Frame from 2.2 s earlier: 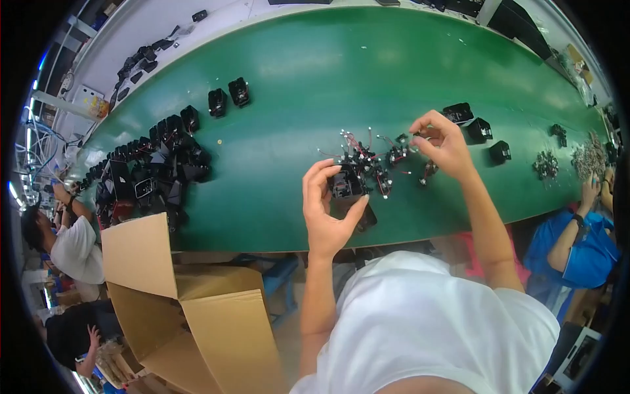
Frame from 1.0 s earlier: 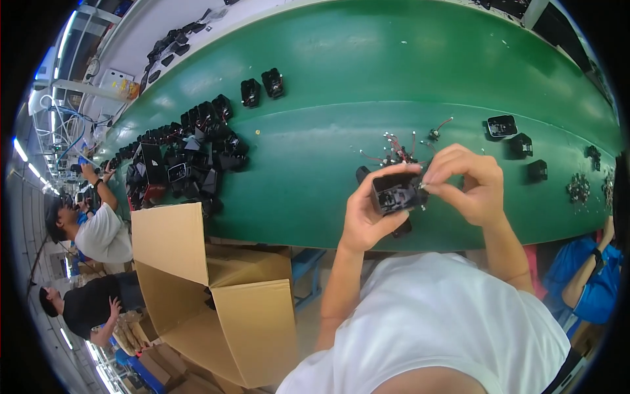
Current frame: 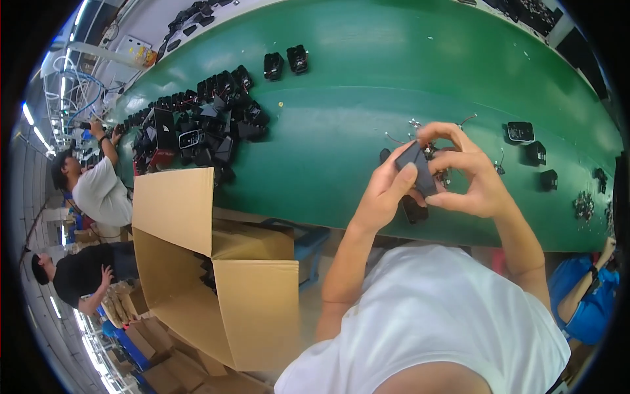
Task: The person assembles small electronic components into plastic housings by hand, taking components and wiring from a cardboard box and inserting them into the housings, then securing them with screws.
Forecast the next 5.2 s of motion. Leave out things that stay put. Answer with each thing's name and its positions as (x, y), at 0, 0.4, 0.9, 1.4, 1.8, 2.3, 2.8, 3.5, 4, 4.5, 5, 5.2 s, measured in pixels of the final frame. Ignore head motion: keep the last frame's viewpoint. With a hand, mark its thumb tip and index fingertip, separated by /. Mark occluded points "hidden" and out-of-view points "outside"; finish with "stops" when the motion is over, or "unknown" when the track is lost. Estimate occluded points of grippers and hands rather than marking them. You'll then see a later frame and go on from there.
black plastic housing: (417, 169) (388, 85) (332, 55) (307, 56) stops
black plastic housing: hidden hidden hidden hidden hidden hidden hidden hidden (276, 80) (295, 85) (334, 104) (348, 101)
pile of black plastic housings: (222, 136) (222, 136) (222, 136) (223, 133) (254, 147) (260, 132) (276, 134) (301, 144) (305, 144) (306, 142) (308, 144) (309, 146)
left hand: (406, 163)/(417, 139) (345, 138)/(332, 125) (286, 127)/(253, 121) (261, 141)/(220, 151) (325, 146)/(265, 138) (323, 136)/(255, 140) (316, 153)/(254, 155) (243, 165)/(223, 177) (242, 158)/(227, 163) (254, 143)/(236, 142) (258, 128)/(240, 126) (248, 125)/(231, 126)
right hand: (434, 203)/(429, 173) (404, 110)/(402, 89) (341, 68)/(340, 56) (241, 126)/(229, 114) (227, 128)/(225, 119) (207, 139)/(186, 138) (260, 145)/(239, 143) (261, 124)/(243, 113) (278, 89)/(263, 77) (298, 87)/(285, 73) (339, 115)/(322, 95) (345, 113)/(331, 91)

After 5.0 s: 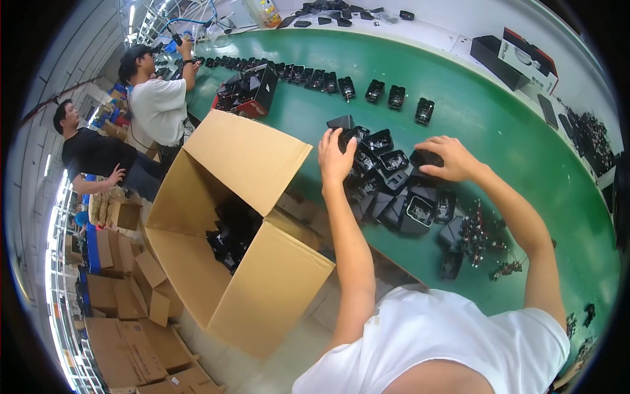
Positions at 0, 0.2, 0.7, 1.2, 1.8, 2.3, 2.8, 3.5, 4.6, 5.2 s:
black plastic housing: (425, 159) (438, 163) (461, 169) (487, 245) (490, 254) (491, 254) (503, 252) (504, 247) (494, 221) (444, 121)
small wired component: hidden hidden hidden hidden (494, 276) (496, 275) (515, 252) (506, 255) hidden hidden
left hand: (354, 140)/(338, 129) (349, 133)/(332, 124) (425, 188)/(420, 166) (476, 222)/(496, 222) (474, 249)/(493, 228) (476, 248)/(494, 230) (493, 249)/(504, 232) (491, 248)/(504, 225) (478, 227)/(470, 193) (447, 296)/(460, 277)
right hand: (425, 169)/(420, 146) (432, 170)/(429, 147) (463, 163)/(461, 155) (488, 242)/(489, 226) (490, 281)/(498, 275) (500, 282)/(505, 277) (516, 265)/(521, 256) (507, 264)/(513, 258) (492, 244)/(494, 225) (447, 135)/(452, 121)

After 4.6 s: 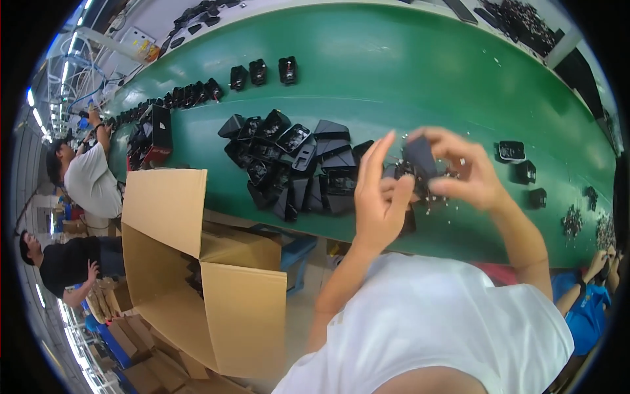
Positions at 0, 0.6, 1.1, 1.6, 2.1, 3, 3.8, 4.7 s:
black plastic housing: (420, 164) (308, 71) stops
black plastic housing: hidden (404, 222) (387, 228) (389, 239) (410, 235) (438, 224) (425, 212) (431, 203)
small wired component: hidden (488, 190) (488, 192) (490, 183) (488, 188) (475, 226) (425, 227) hidden
left hand: (407, 174)/(384, 137) (416, 250)/(420, 228) (409, 235)/(397, 213) (401, 239)/(399, 220) (413, 252)/(415, 210) (445, 255)/(433, 188) (436, 254)/(419, 175) (454, 232)/(425, 178)
right hand: (434, 187)/(430, 162) (341, 80)/(342, 63) (486, 201)/(489, 184) (494, 195)/(505, 176) (494, 199)/(499, 186) (475, 225)/(479, 218) (429, 229)/(427, 227) (442, 213)/(443, 213)

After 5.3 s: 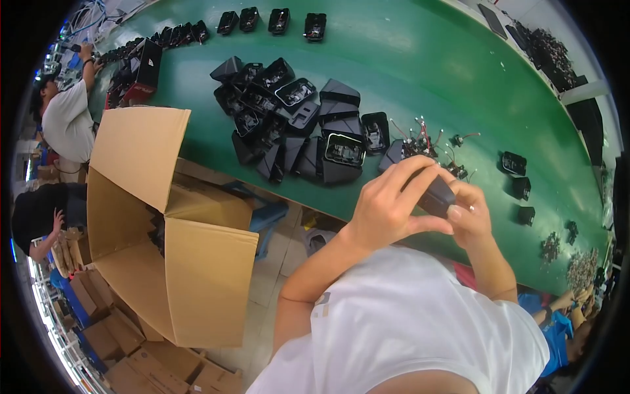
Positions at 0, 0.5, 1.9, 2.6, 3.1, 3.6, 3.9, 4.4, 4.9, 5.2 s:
black plastic housing: (434, 195) (349, 29) (332, 25) stops
black plastic housing: (393, 156) (393, 156) (409, 204) (404, 211) (401, 210) (402, 198) (408, 205) (398, 205) (414, 127) (363, 26)
small wired component: hidden (474, 199) (444, 191) (410, 224) (405, 220) (401, 204) (405, 213) (391, 211) hidden hidden
left hand: (451, 230)/(434, 167) (400, 183)/(390, 128) (406, 170)/(407, 177) (411, 173)/(402, 190) (408, 173)/(405, 181) (397, 157)/(402, 155) (402, 167)/(410, 161) (395, 167)/(407, 161) (377, 182)/(386, 168) outside
right hand: (450, 212)/(441, 208) (347, 45)/(350, 36) (455, 204)/(460, 193) (423, 227)/(422, 221) (417, 221)/(423, 215) (411, 210)/(413, 204) (418, 221)/(422, 213) (404, 226)/(409, 216) (409, 156)/(419, 135) (354, 42)/(365, 34)

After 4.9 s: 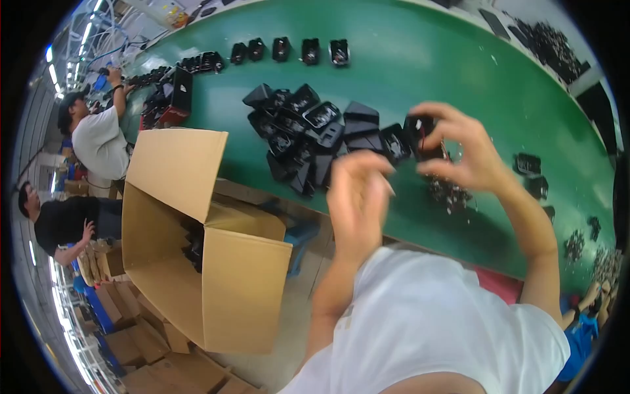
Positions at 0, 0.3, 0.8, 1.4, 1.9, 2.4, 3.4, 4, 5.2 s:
black plastic housing: (424, 137) (372, 48) stops
black plastic housing: (395, 142) (395, 142) (395, 142) (395, 142) (400, 140) (437, 169) (439, 181) (446, 159) (383, 56)
silver-rimmed black housing: (368, 164) (368, 164) (368, 164) (368, 164) (368, 164) (368, 164) (368, 164) (368, 164) (409, 161)
small wired component: (472, 147) (472, 147) (472, 147) (475, 140) (472, 143) (444, 187) (439, 196) hidden hidden
left hand: (394, 187)/(402, 175) outside outside (468, 271)/(478, 270) (394, 159)/(393, 118) (437, 201)/(434, 139) (446, 215)/(441, 144) (443, 199)/(416, 144) (408, 176)/(408, 145)
right hand: (425, 165)/(432, 144) (370, 63)/(379, 54) (476, 128)/(473, 112) (472, 143)/(478, 138) (476, 150)/(476, 144) (450, 189)/(455, 180) (444, 200)/(445, 194) (460, 169)/(448, 165) (479, 191)/(481, 175)

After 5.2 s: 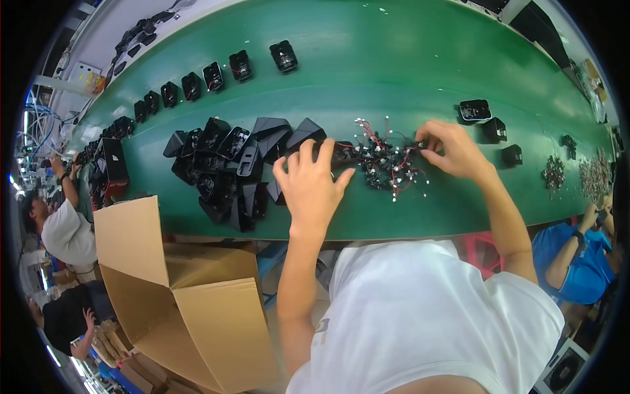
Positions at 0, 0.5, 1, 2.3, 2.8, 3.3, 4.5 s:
silver-rimmed black housing: (337, 156) (350, 166) (362, 199) (356, 199) (353, 178) (337, 176) (296, 49)
black plastic housing: (305, 194) (305, 194) (305, 194) (305, 194) (305, 194) hidden (344, 205)
small wired component: (421, 146) (441, 134) (382, 206) (368, 210) hidden hidden hidden
left hand: (342, 171)/(328, 141) (369, 188)/(347, 146) (371, 253)/(356, 155) (378, 252)/(358, 158) (359, 181)/(342, 134) (333, 185)/(320, 151) (350, 214)/(346, 192)
right hand: (425, 157)/(422, 139) (440, 147)/(445, 134) (397, 209)/(395, 203) (377, 211)/(374, 201) (375, 214)/(365, 190) (378, 169)/(345, 171) (425, 155)/(419, 136)

